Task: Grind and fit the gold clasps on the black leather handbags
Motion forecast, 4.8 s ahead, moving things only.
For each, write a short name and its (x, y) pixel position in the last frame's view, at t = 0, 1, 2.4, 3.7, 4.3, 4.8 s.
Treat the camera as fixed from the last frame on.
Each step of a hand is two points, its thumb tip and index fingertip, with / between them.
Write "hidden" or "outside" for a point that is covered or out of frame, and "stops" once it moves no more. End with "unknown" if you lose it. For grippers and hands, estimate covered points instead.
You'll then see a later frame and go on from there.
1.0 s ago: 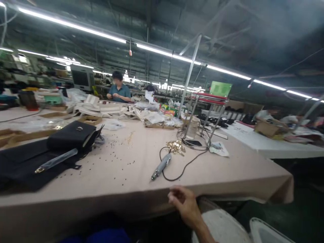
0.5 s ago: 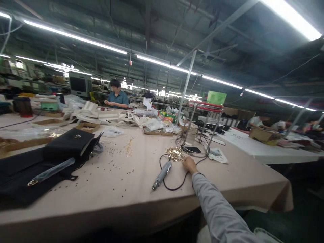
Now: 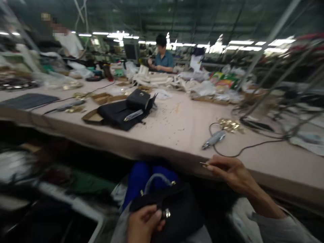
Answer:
black leather handbag: hidden (158, 226) (161, 233) (163, 229) (165, 232) (167, 232)
gold clasp plate: (204, 164) (156, 220) (162, 225) (157, 237) outside outside
right hand: (206, 166)/(207, 168) (157, 215)/(158, 217) (164, 214)/(161, 219) (158, 223)/(163, 239) (158, 229)/outside (157, 237)/outside

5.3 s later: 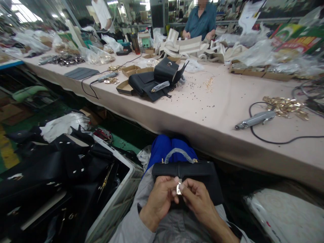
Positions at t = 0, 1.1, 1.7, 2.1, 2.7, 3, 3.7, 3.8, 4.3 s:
black leather handbag: (187, 182) (186, 182) (186, 182) (186, 181) (182, 182) (183, 185) (181, 177) stops
gold clasp plate: (179, 188) (180, 189) (179, 187) (179, 186) (178, 182) (178, 168) (178, 148) stops
left hand: (182, 179)/(179, 186) (183, 181)/(179, 188) (181, 179)/(178, 184) (182, 178)/(177, 183) (182, 174)/(177, 179) (175, 156)/(175, 162) (176, 147)/(178, 151) stops
right hand: (179, 184)/(183, 197) (178, 187)/(183, 201) (179, 186)/(183, 200) (178, 185)/(183, 202) (185, 188)/(175, 184) (181, 155)/(180, 159) (179, 146)/(177, 149) stops

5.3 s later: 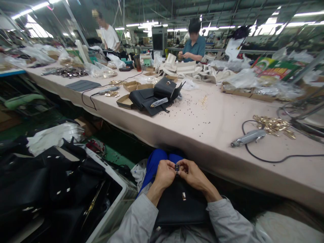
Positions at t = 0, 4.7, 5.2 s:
right hand: (179, 173)/(176, 169) (168, 103)/(171, 103) (175, 101)/(177, 103)

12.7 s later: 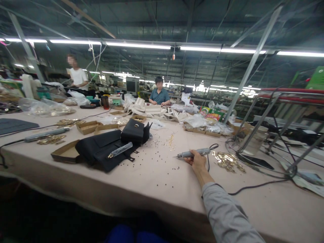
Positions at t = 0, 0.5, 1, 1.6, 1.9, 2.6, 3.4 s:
gray corded electric screwdriver: (195, 153) (195, 153) (214, 175) outside outside outside outside
right hand: (190, 150)/(193, 152) (190, 150)/(194, 153) (207, 168)/(208, 170) outside outside outside outside

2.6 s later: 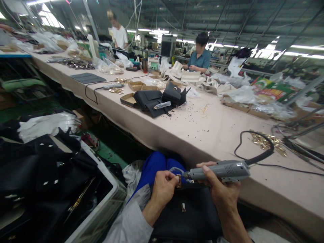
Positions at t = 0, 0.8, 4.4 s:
gray corded electric screwdriver: (218, 173) (217, 176) (234, 130)
right hand: (204, 165)/(205, 166) (201, 169)/(202, 169) (231, 127)/(235, 126)

